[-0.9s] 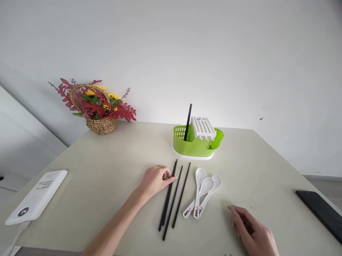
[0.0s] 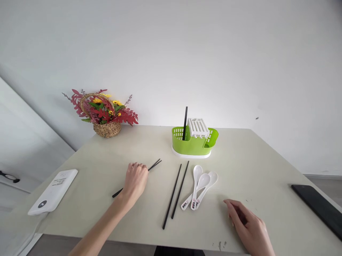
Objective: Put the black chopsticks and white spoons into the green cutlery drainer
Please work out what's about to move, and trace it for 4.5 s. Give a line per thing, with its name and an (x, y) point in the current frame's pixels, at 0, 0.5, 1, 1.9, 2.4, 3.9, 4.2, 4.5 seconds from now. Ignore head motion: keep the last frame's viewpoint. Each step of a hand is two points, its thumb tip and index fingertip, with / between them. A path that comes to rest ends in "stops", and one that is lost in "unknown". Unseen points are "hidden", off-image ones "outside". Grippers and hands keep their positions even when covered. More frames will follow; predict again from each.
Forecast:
pair of black chopsticks: (137, 178) (157, 154) (160, 152) (174, 177) (178, 182) (184, 124) stops
left hand: (146, 171)/(148, 175) (158, 152)/(157, 150) (162, 153)/(161, 152) (169, 165)/(168, 164) (173, 170)/(174, 173) (183, 119)/(179, 118) (169, 141)/(163, 143) (183, 185)/(177, 183)
right hand: (228, 206)/(225, 206) (230, 206)/(225, 208) (229, 206)/(226, 208) (218, 220)/(203, 217) (212, 219)/(201, 220) (232, 196)/(227, 198) (232, 198)/(228, 200) (230, 201)/(227, 200)

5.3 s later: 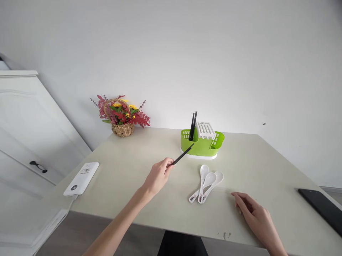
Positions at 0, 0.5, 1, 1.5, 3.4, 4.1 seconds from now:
pair of black chopsticks: (177, 159) (180, 152) (181, 150) (202, 163) (188, 125) (188, 125)
left hand: (172, 165)/(175, 166) (182, 158)/(183, 157) (185, 155)/(184, 155) (214, 173)/(211, 171) (183, 122)/(179, 123) (174, 156)/(173, 162)
right hand: (235, 197)/(232, 197) (235, 197)/(234, 197) (235, 195)/(234, 195) (210, 192)/(201, 193) (227, 193)/(222, 193) (224, 179)/(225, 177)

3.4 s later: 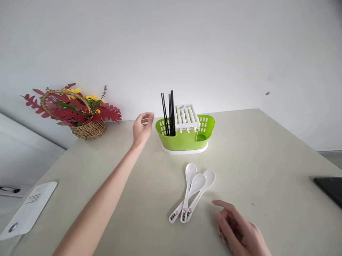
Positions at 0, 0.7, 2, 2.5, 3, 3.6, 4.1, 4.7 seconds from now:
white spoon: (200, 193) (200, 193) (210, 203) (177, 225) (130, 158) (148, 122) (154, 129) (156, 126)
left hand: (154, 114)/(152, 115) (146, 164)/(149, 170) (149, 166)/(150, 173) (177, 214)/(184, 198) (119, 151)/(128, 148) (146, 118)/(146, 120) (155, 132)/(157, 130) (148, 125)/(155, 118)
right hand: (218, 215)/(213, 208) (213, 192)/(217, 181) (214, 180)/(217, 192) (178, 189)/(184, 194) (230, 194)/(226, 177) (225, 200)/(223, 193) stops

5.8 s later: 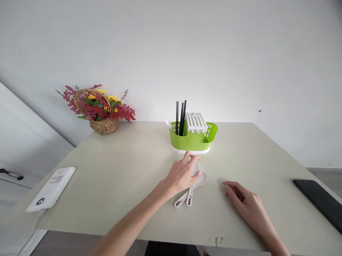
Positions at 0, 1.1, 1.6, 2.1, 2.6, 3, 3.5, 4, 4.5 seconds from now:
white spoon: (170, 127) (170, 127) (170, 127) (170, 127) (170, 127) (170, 127) (170, 127) (176, 121) hidden
white spoon: (192, 183) (186, 176) (158, 134) (163, 121) (174, 126) (174, 129) (173, 128) (181, 126) (180, 124)
left hand: (199, 170)/(199, 161) (180, 157)/(183, 159) (153, 138)/(152, 136) (149, 117)/(155, 114) (166, 126)/(179, 124) (168, 129)/(179, 130) (161, 130)/(173, 125) (170, 130)/(178, 128) (182, 124)/(180, 116)

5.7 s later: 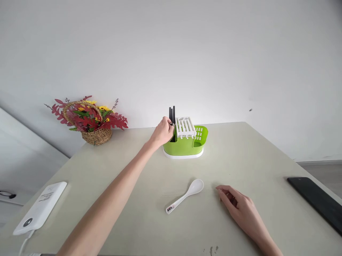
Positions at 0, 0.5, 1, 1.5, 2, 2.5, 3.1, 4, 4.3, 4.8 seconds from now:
white spoon: (173, 128) (173, 127) (165, 133) (164, 134) (164, 133) (164, 134) (160, 137) stops
white spoon: (186, 196) (186, 196) (186, 196) (186, 196) (186, 196) (186, 196) (186, 196) (182, 158) (177, 123) (175, 135)
left hand: (171, 127)/(172, 124) (174, 128)/(174, 126) (164, 125)/(163, 129) (162, 125)/(158, 125) (164, 128)/(167, 125) (164, 130)/(166, 129) (146, 142)/(146, 143) (139, 159)/(142, 163) (140, 160)/(142, 165) (143, 161)/(145, 166)
right hand: (219, 193)/(217, 194) (220, 192)/(217, 193) (219, 193)/(217, 194) (220, 193)/(218, 194) (220, 193)/(218, 193) (219, 193)/(218, 193) (219, 193)/(218, 193) (186, 154)/(189, 154) (174, 115)/(179, 115) (167, 132)/(172, 137)

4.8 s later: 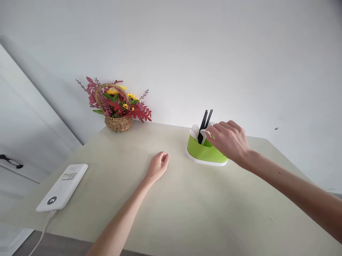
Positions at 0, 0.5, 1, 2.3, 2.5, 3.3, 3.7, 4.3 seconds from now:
white spoon: (204, 136) (253, 140) stops
green cutlery drainer: (209, 149) (211, 149) (218, 148) (257, 146) stops
left hand: (170, 155)/(170, 161) (170, 157)/(170, 162) (171, 157)/(171, 163) (171, 165)/(169, 157) (171, 172)/(167, 159) (176, 209)/(174, 188) stops
right hand: (210, 130)/(211, 137) (200, 143)/(201, 139) (218, 148)/(222, 126) (243, 179)/(250, 161) (236, 186)/(238, 174) (233, 188)/(234, 174) stops

